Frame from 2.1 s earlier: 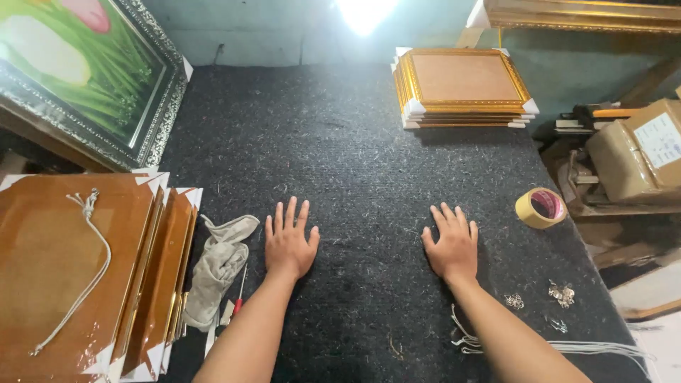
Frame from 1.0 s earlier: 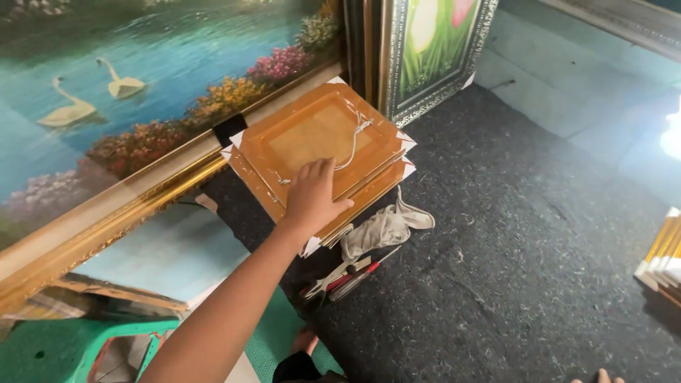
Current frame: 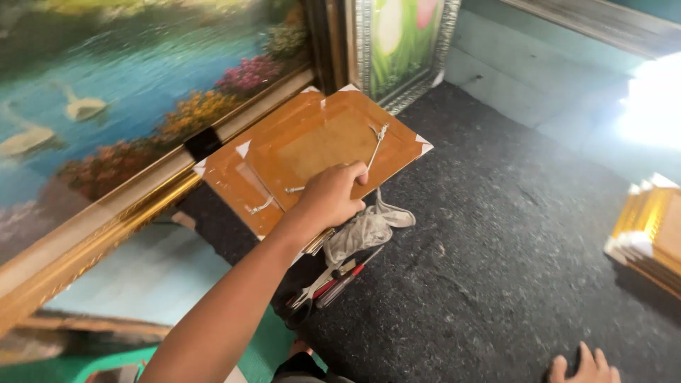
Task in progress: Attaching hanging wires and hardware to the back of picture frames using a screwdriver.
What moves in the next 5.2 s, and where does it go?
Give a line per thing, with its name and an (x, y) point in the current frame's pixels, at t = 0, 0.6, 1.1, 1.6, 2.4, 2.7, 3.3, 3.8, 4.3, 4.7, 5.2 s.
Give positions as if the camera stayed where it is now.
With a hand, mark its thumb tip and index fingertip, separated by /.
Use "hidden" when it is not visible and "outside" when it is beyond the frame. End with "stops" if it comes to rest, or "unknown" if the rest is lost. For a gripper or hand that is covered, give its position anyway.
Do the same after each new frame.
small brown picture frame with white cord: (332, 157) (542, 253) (500, 295) (494, 295) stops
screwdriver with clear and red handle: (348, 279) (348, 279) (348, 279) (348, 279) (348, 279) (348, 279) (370, 269) (519, 339) (545, 365) (543, 361) outside
left hand: (358, 205)/(358, 186) (480, 303)/(502, 294) (454, 339)/(480, 302) (442, 284)/(442, 244) (359, 252)/(354, 228) (323, 272)/(327, 257) (336, 276)/(344, 261) (485, 331)/(495, 317) (586, 368)/(575, 364) (579, 369)/(575, 363) (516, 368)/(535, 342)
right hand: (562, 358)/(583, 343) outside/(589, 361) (550, 361)/(569, 351) (546, 360)/(567, 350) (417, 288)/(418, 269) (329, 290)/(331, 279) (343, 288)/(354, 289) (494, 366)/(516, 358) outside outside outside

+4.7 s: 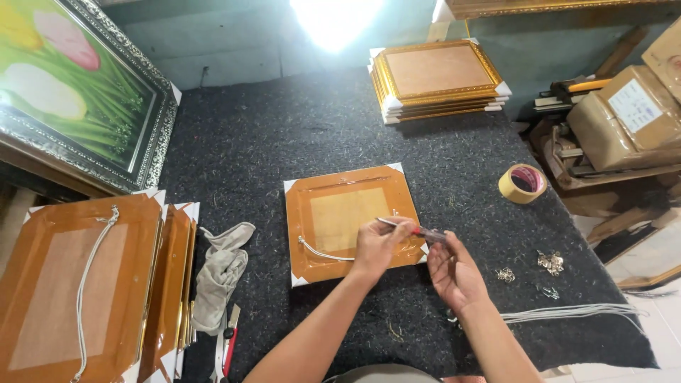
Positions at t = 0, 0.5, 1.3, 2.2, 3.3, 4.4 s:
screwdriver with clear and red handle: (415, 230) (468, 216) (453, 204) (438, 198) (433, 203) (436, 206)
left hand: (416, 224)/(414, 222) (400, 255)/(395, 227) stops
right hand: (448, 236)/(443, 234) (489, 209)/(484, 213) (461, 191)/(467, 192) (437, 191)/(446, 183) (450, 196)/(437, 190) (445, 183)/(459, 190)

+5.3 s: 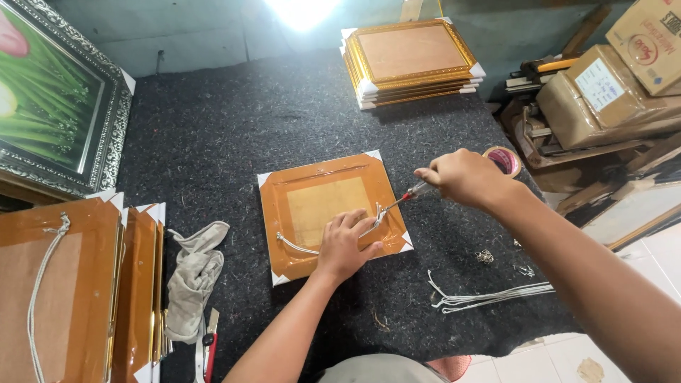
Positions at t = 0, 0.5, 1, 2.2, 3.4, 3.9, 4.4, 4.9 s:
right hand: (419, 171)/(435, 187) (436, 182)/(413, 188) (420, 166)/(422, 159) (433, 186)/(415, 163) (435, 181)/(408, 183) (421, 163)/(427, 162) (445, 181)/(410, 170) (425, 165)/(433, 166)

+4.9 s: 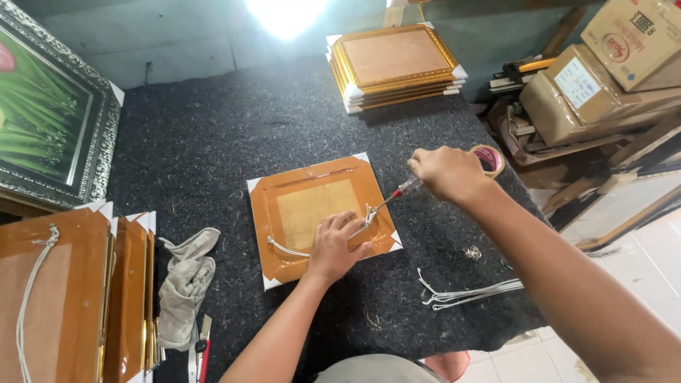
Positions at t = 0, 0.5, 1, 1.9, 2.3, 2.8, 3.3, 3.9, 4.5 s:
right hand: (409, 164)/(418, 165) (422, 186)/(382, 168) (398, 169)/(402, 162) (403, 161)/(413, 168) (426, 179)/(393, 156) (407, 158)/(422, 173) (419, 183)/(409, 191) (404, 176)/(407, 166) (391, 171)/(407, 152)

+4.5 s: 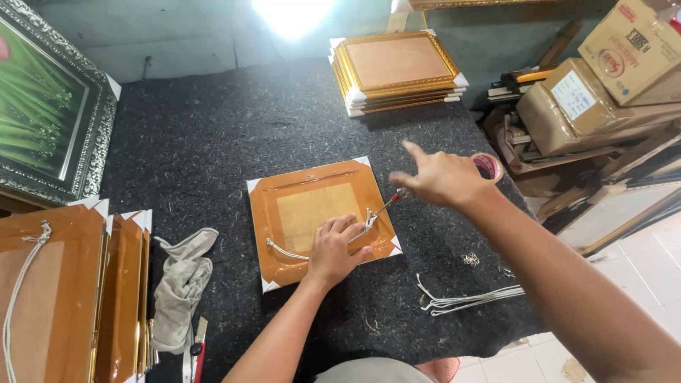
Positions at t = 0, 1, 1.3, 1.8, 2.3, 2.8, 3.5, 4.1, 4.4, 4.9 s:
right hand: (396, 176)/(411, 157) (417, 169)/(425, 171) (418, 194)/(402, 175) (410, 172)/(420, 169) (423, 187)/(397, 191) (409, 181)/(407, 165) (405, 174)/(421, 170) (432, 185)/(391, 172) (402, 176)/(420, 172) (423, 192)/(407, 190)

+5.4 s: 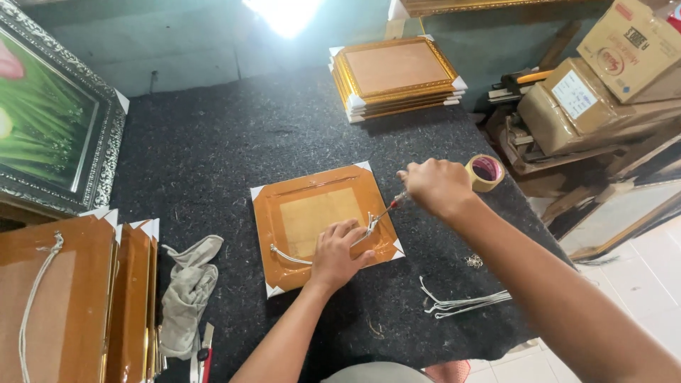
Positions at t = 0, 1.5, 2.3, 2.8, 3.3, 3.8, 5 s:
screwdriver with clear and red handle: (397, 201) (397, 216) stops
left hand: (371, 256)/(365, 232) (376, 221)/(372, 219) stops
right hand: (397, 173)/(413, 179) (388, 220)/(392, 214) stops

